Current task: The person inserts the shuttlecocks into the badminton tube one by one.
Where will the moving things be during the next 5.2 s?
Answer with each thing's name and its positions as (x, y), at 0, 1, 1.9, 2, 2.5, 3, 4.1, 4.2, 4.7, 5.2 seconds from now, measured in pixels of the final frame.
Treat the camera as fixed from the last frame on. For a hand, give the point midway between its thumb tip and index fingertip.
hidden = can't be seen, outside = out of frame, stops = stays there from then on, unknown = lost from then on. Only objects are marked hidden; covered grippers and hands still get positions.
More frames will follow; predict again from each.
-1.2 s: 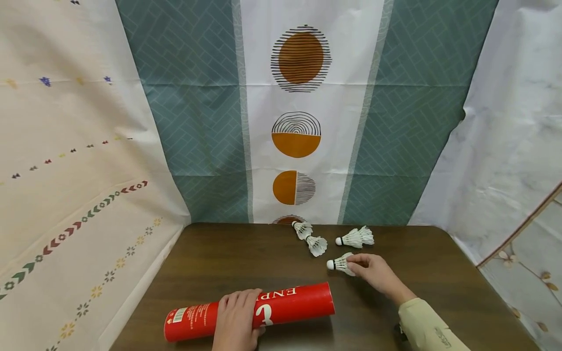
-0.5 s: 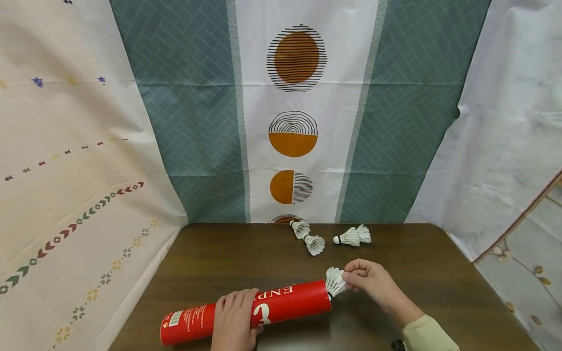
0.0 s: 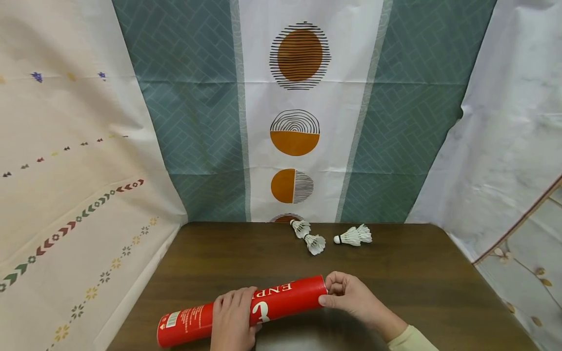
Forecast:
white feather shuttlecock: (349, 237) (349, 237) (349, 237) (349, 237) (349, 237) (349, 237) (345, 253) (348, 258) (333, 285) (328, 286)
right hand: (320, 296) (318, 295) (359, 248) (360, 247) (348, 248) (348, 244) (349, 250) (352, 254) (336, 284) (327, 296)

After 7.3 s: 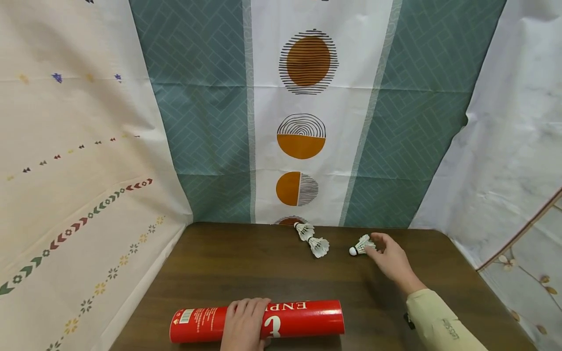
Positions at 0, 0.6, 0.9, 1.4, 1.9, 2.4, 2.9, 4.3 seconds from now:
red badminton tube: (256, 322) (254, 317) (253, 308) (247, 308) (243, 309) (241, 307) (261, 307) (247, 312)
white feather shuttlecock: (363, 247) (356, 259) (353, 282) hidden hidden hidden hidden hidden
white feather shuttlecock: (319, 247) (319, 247) (319, 247) (319, 247) (318, 245) (343, 260) (347, 293) hidden
left hand: (267, 325) (264, 320) (266, 311) (261, 311) (257, 312) (255, 309) (272, 311) (259, 315)
right hand: (366, 242) (358, 257) (356, 280) (319, 280) (315, 239) (344, 257) (342, 286) (309, 228)

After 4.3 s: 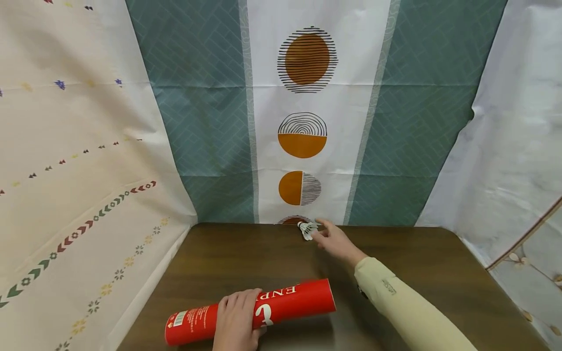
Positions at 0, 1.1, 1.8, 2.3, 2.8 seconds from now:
red badminton tube: (250, 312) (248, 294) (278, 262) (272, 256) (267, 257)
white feather shuttlecock: (308, 230) (351, 258) hidden hidden hidden
left hand: (261, 315) (260, 294) (287, 264) (281, 259) (279, 255)
right hand: (311, 227) (357, 256) (340, 244) (368, 238) (391, 250)

